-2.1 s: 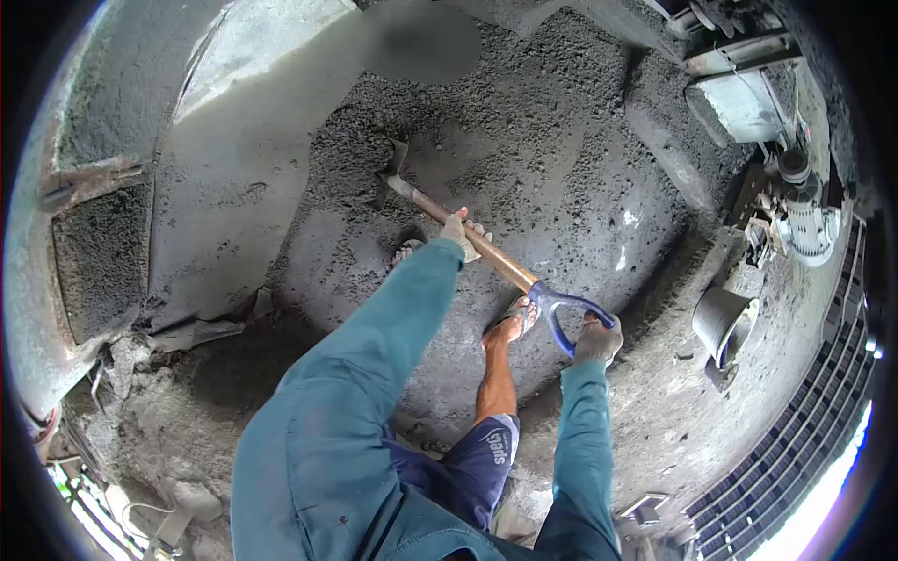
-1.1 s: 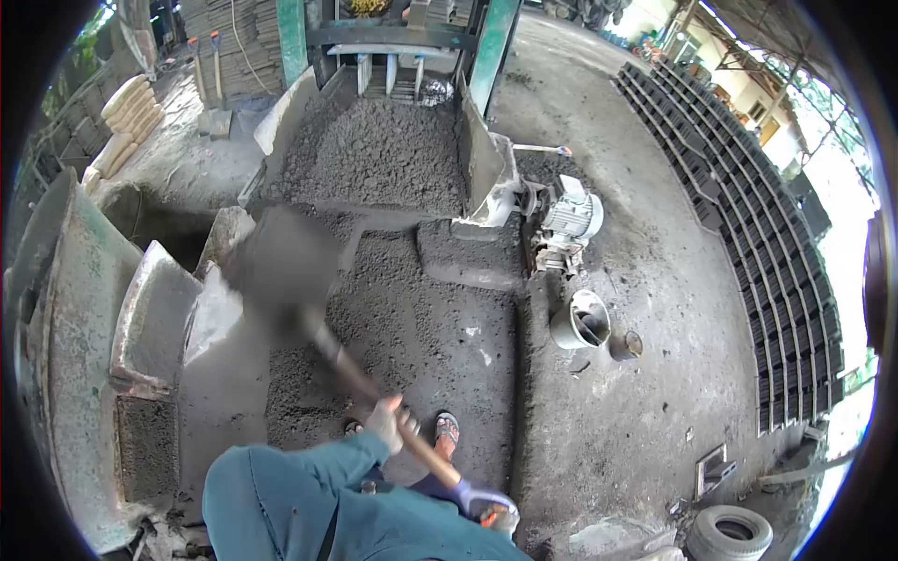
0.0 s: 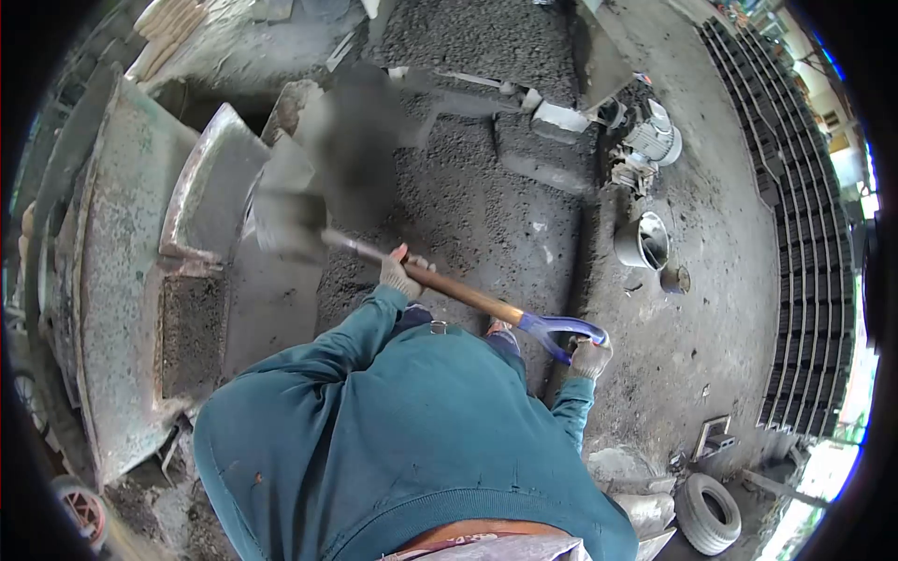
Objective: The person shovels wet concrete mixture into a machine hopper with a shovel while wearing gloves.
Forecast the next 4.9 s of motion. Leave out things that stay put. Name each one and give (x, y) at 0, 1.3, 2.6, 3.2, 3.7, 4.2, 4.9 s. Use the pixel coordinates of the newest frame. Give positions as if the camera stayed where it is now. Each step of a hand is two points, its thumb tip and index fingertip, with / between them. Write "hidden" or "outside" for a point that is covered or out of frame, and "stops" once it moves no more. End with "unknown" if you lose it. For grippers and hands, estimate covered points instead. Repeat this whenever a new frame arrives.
shovel with wooden shaft and blue D-handle: (421, 276) (515, 205) (462, 244) (491, 234) (442, 169) (455, 269) (479, 264)
left hand: (404, 246)/(406, 255) (536, 205)/(536, 209) (480, 225)/(482, 234) (510, 235)/(509, 239) (441, 172)/(442, 171) (475, 269)/(477, 274) (515, 262)/(516, 269)
right hand: (581, 335)/(583, 332) (617, 248)/(622, 247) (589, 329)/(588, 330) (599, 279)/(603, 283) (514, 158)/(514, 158) (576, 304)/(578, 303) (615, 323)/(617, 322)

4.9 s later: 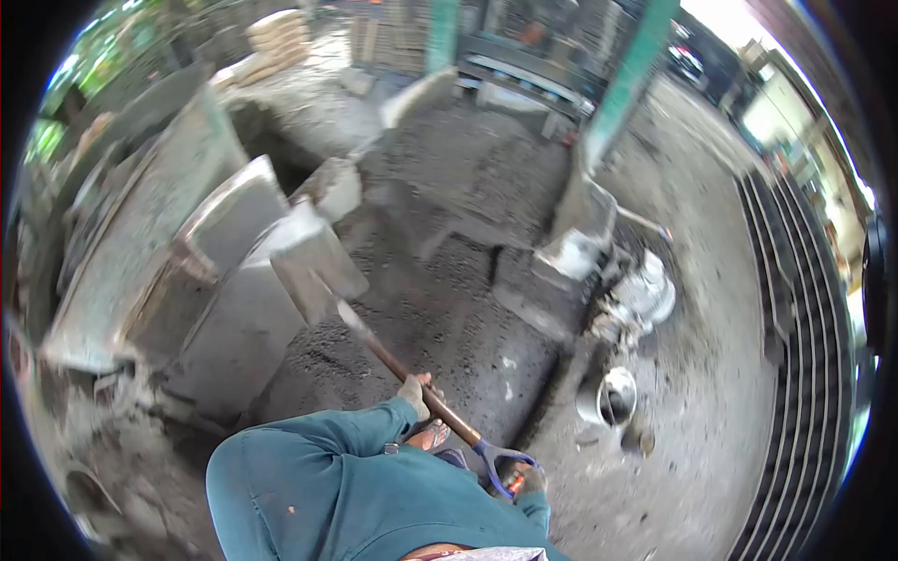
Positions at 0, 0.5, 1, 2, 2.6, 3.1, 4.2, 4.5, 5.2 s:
shovel with wooden shaft and blue D-handle: (396, 366) (269, 455) (252, 464) (315, 437) (408, 359) (384, 310) (464, 292) (476, 226) (504, 270)
left hand: (429, 376)/(428, 382) (223, 438)/(222, 442) unknown
right hand: (517, 464)/(519, 464) (308, 448)/(311, 434) (256, 420)/(258, 414) (357, 402)/(365, 398) (421, 357)/(436, 348) (402, 304)/(415, 299) (459, 551)/(464, 552) (474, 463)/(472, 464) (479, 527)/(480, 525)

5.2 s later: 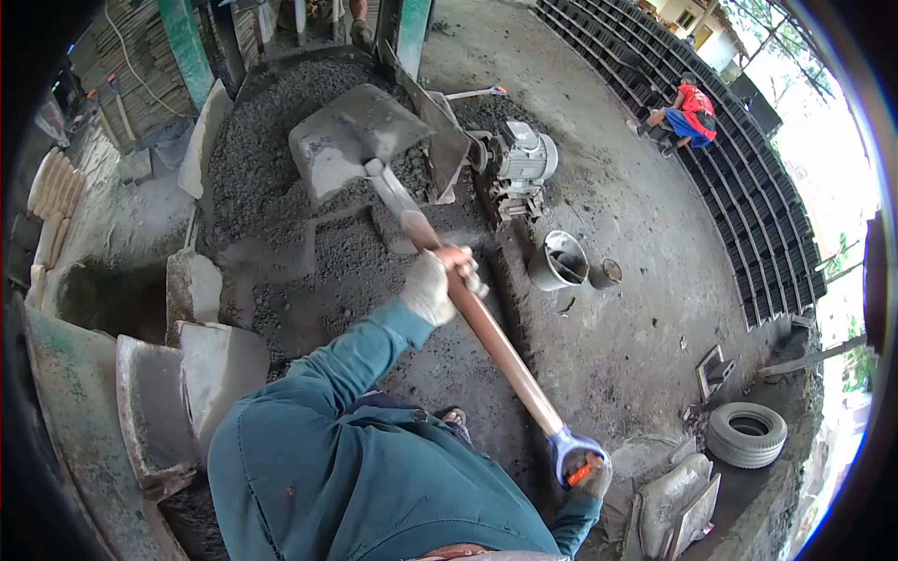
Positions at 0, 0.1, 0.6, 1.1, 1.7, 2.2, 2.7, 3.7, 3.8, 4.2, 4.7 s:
shovel with wooden shaft and blue D-handle: (438, 258) (458, 279) (407, 224) (422, 216) (462, 337) (437, 216) (495, 270) (394, 357) (414, 410) (501, 472) (527, 535)
left hand: (465, 249)/(457, 261) (494, 286)/(484, 294) (412, 196)/(406, 204) (404, 161)/(404, 170) (470, 315)/(470, 322) (406, 160)/(427, 187) (432, 252)/(508, 256) (371, 356)/(377, 360) (382, 419)/(391, 421) (490, 519)/(495, 510) (499, 534)/(502, 531)
right hand: (589, 455)/(587, 453) (596, 479)/(594, 477) (544, 436)/(542, 434) (559, 391)/(556, 386) (581, 523)/(576, 520) (668, 445)/(668, 433) unknown

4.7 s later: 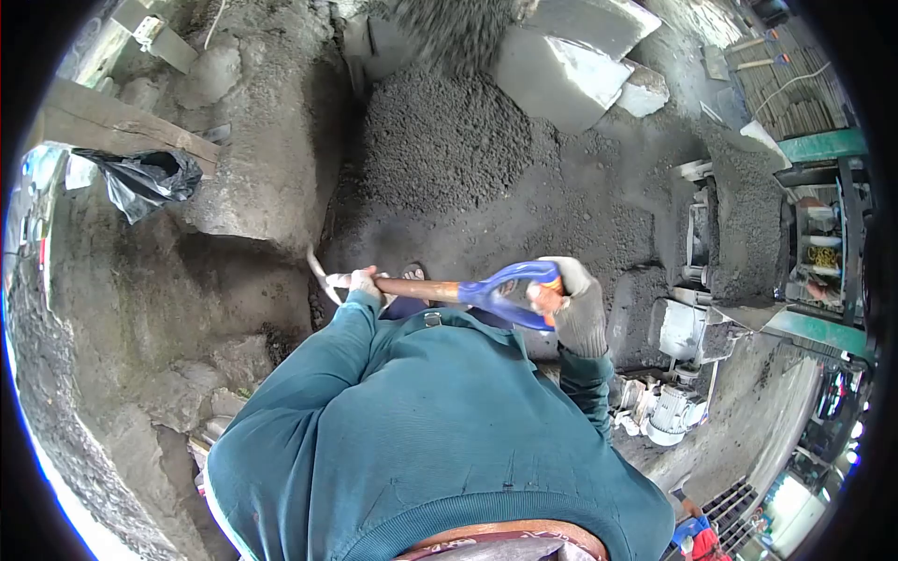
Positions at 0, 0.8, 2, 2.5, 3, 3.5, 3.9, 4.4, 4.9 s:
shovel with wooden shaft and blue D-handle: (407, 288) (480, 207) (387, 178) (485, 196) (677, 91) (405, 195) (372, 192) (440, 195) (650, 70)
left hand: (373, 265)/(375, 270) (291, 243)/(333, 243) (296, 241)/(309, 247) (337, 253)/(355, 269) (566, 100)/(554, 79) (291, 294)/(306, 301) (275, 263)/(282, 274) (319, 265)/(328, 277) (475, 27)/(479, 43)
right hand: (536, 284)/(544, 268) (533, 180)/(538, 180) (395, 164)/(396, 166) (502, 174)/(504, 176) (714, 107)/(706, 102) (396, 192)/(393, 196) (366, 190)/(366, 193) (443, 181)/(444, 183) (681, 80)/(679, 83)

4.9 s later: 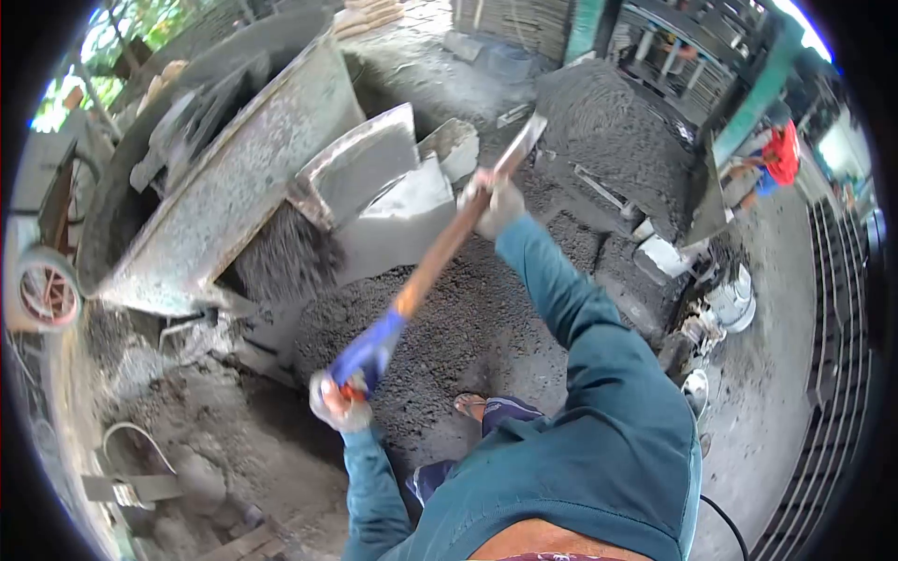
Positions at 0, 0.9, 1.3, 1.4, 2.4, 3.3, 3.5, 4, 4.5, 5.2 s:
shovel with wooden shaft and blue D-handle: (460, 227) (498, 440) (511, 502) (520, 495) (600, 406) (536, 381) (540, 381) (569, 385) (586, 398) (536, 438)
left hand: (331, 386)/(345, 379) (408, 552)/(399, 541) outside outside (592, 443)/(578, 437) (502, 368)/(499, 368) (505, 353)/(502, 358) (560, 359)/(552, 365) (576, 392)/(578, 391) (491, 551)/(493, 550)
right hand: (484, 177)/(485, 184) (503, 419)/(498, 413) (505, 446)/(508, 445) (508, 446)/(510, 446) (619, 424)/(617, 428) (607, 397)/(604, 397) (601, 427)/(598, 428) (592, 466)/(595, 467) (587, 386)/(588, 370) (550, 412)/(540, 399)

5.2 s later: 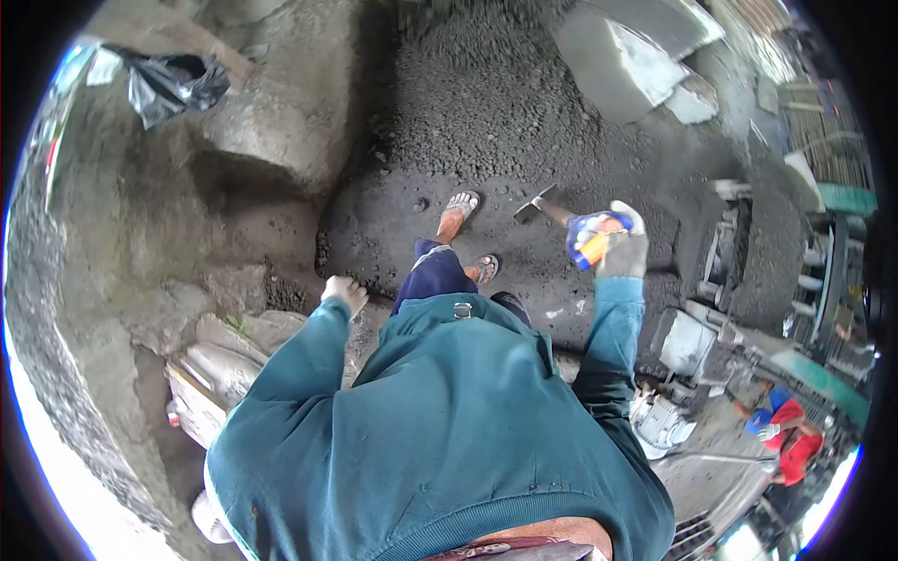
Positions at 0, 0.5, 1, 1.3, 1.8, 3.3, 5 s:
shovel with wooden shaft and blue D-handle: (561, 216) (469, 190) (421, 136) (446, 176) (431, 146) (470, 200) (538, 225)
left hand: (356, 279)/(358, 280) (467, 177)/(467, 181) (431, 140)/(432, 144) (474, 189)/(478, 197) (439, 147)/(442, 154) (482, 206)/(480, 209) (545, 212)/(553, 235)
right hand: (605, 210)/(605, 198) (543, 221)/(549, 181) (481, 136)/(484, 138) (544, 208)/(544, 204) (497, 161)/(500, 163) (586, 265)/(580, 266) (534, 198)/(533, 199)

